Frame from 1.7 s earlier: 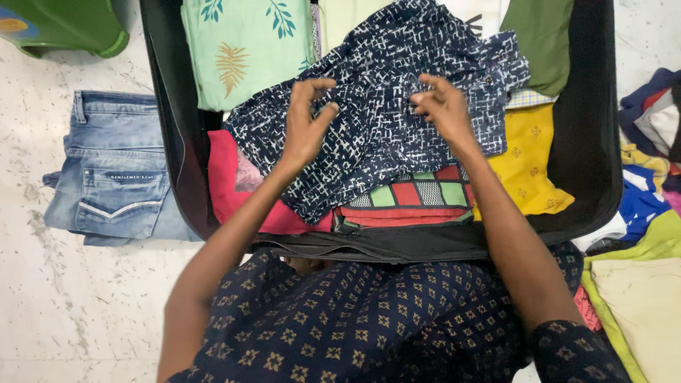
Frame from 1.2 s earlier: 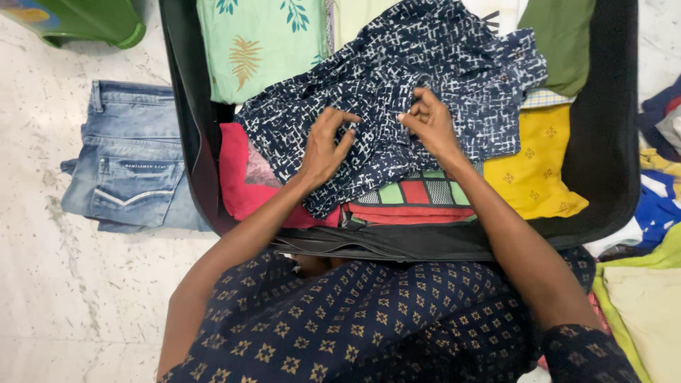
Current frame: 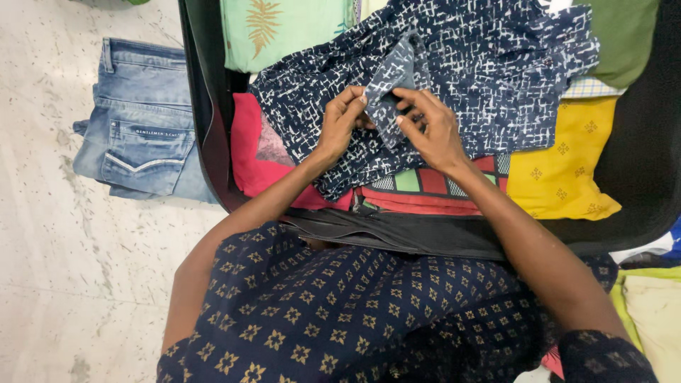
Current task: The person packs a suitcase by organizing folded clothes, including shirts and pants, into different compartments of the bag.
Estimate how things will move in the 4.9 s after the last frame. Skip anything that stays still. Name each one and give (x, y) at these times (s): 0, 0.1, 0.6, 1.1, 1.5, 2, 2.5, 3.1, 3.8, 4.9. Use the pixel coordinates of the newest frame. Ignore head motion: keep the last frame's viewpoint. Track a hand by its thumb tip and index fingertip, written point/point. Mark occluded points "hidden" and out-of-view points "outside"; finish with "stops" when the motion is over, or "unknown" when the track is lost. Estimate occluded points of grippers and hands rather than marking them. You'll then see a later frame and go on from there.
left hand: (362, 95)/(373, 98) (362, 98)/(373, 98) (363, 95)/(370, 92) (365, 93)/(376, 97) (367, 93)/(376, 95) (385, 119)/(379, 91) (389, 123)/(382, 113) (386, 116)/(386, 117) (389, 121)/(383, 120) (377, 104)/(381, 104)
right hand: (400, 118)/(396, 92) (400, 120)/(395, 91) (395, 127)/(391, 98) (395, 127)/(398, 83) (396, 127)/(399, 80) (397, 127)/(402, 80) (394, 117)/(398, 116) stops

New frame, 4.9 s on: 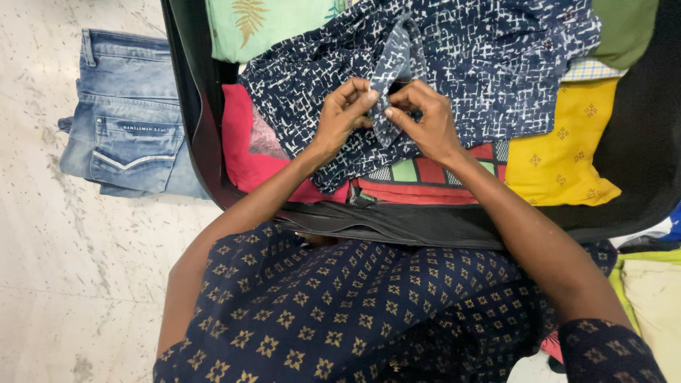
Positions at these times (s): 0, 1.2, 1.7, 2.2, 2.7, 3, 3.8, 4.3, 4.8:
navy shirt with white crosshatch pattern: (424, 74) (426, 75) (426, 75) (425, 75) (424, 76) (424, 75) (423, 77) (426, 78) (385, 90)
left hand: (372, 93)/(376, 94) (385, 109)/(387, 95) (381, 108)/(378, 100) (365, 93)/(366, 98) (329, 66)/(335, 72) (330, 68)/(336, 72) (388, 121)/(398, 91) (391, 116)/(354, 63) (157, 151)/(164, 132)
right hand: (387, 113)/(392, 102) (415, 90)/(400, 97) (381, 131)/(383, 133) (414, 92)/(413, 70) (422, 87)/(418, 68) (415, 92)/(408, 81) (412, 90)/(413, 85) (374, 144)/(376, 119) (346, 212)/(328, 208)

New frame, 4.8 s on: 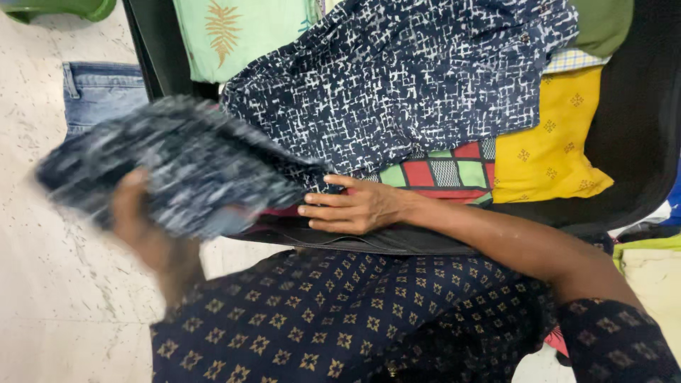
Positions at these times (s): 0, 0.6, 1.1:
navy shirt with white crosshatch pattern: (356, 101) (366, 113) (370, 106)
left hand: (133, 178)/(141, 158) (89, 240)/(25, 259) (215, 145)/(198, 136)
right hand: (330, 223)/(312, 220) (477, 83)/(484, 62) (507, 100)/(522, 64)

